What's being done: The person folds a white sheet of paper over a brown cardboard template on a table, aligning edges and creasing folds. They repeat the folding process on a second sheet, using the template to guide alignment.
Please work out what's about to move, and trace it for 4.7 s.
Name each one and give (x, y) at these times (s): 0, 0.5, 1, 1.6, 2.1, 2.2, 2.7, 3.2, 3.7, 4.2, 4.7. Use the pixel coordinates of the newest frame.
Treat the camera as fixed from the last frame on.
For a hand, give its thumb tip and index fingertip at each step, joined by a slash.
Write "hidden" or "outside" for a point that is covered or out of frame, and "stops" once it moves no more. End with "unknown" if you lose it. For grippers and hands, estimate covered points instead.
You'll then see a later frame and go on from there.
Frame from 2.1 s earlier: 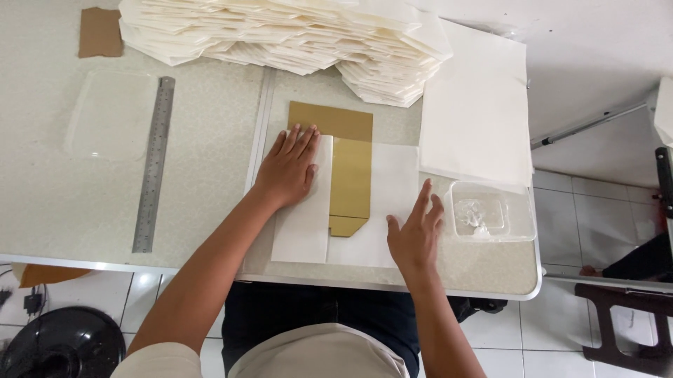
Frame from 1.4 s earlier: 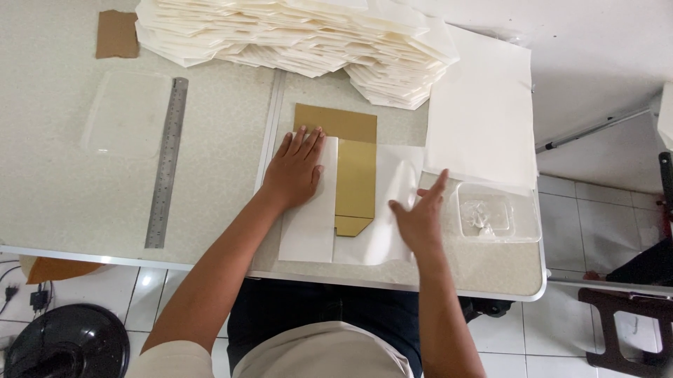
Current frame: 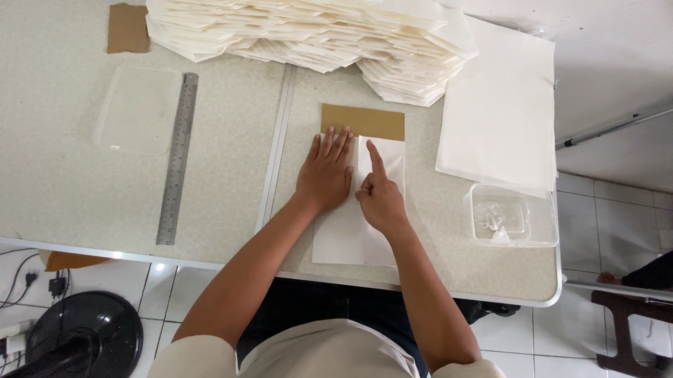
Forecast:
left hand: (350, 168)/(352, 138) (363, 173)/(354, 137) (372, 205)/(352, 138) (369, 206)/(351, 137) (361, 171)/(350, 140) (370, 185)/(352, 140) (374, 204)/(351, 139) (362, 206)/(351, 140) (370, 208)/(368, 167) (374, 228)/(371, 187) (384, 226)/(371, 187)
right hand: (363, 196)/(369, 145) (363, 201)/(370, 154) (354, 168)/(404, 117) (356, 149)/(402, 109) (352, 188)/(395, 145) (346, 201)/(393, 151) (350, 265)/(393, 192) (349, 196)/(381, 168) (361, 229)/(392, 198) (366, 208)/(390, 177) (354, 174)/(374, 136)

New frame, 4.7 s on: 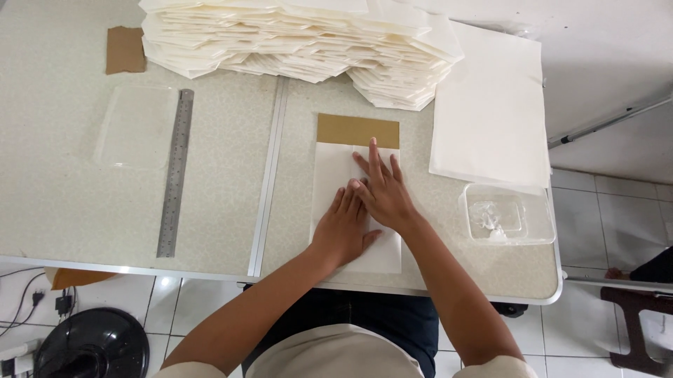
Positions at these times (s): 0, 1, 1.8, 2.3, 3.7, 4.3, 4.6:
white paper sheet: (356, 208) (356, 209) (357, 192) (356, 192) stops
brown cardboard template: (357, 177) (358, 180) (357, 165) stops
left hand: (385, 230)/(371, 192) (345, 194)/(343, 164) (337, 174)/(341, 144) (337, 174)/(342, 145) (338, 176)/(343, 148) (333, 254)/(351, 202) (340, 249)/(344, 205)
right hand: (353, 181)/(371, 143) (368, 294)/(382, 216) (351, 244)/(347, 209) (367, 255)/(353, 213) (356, 231)/(337, 221) (359, 230)/(352, 203) (357, 245)/(357, 207)

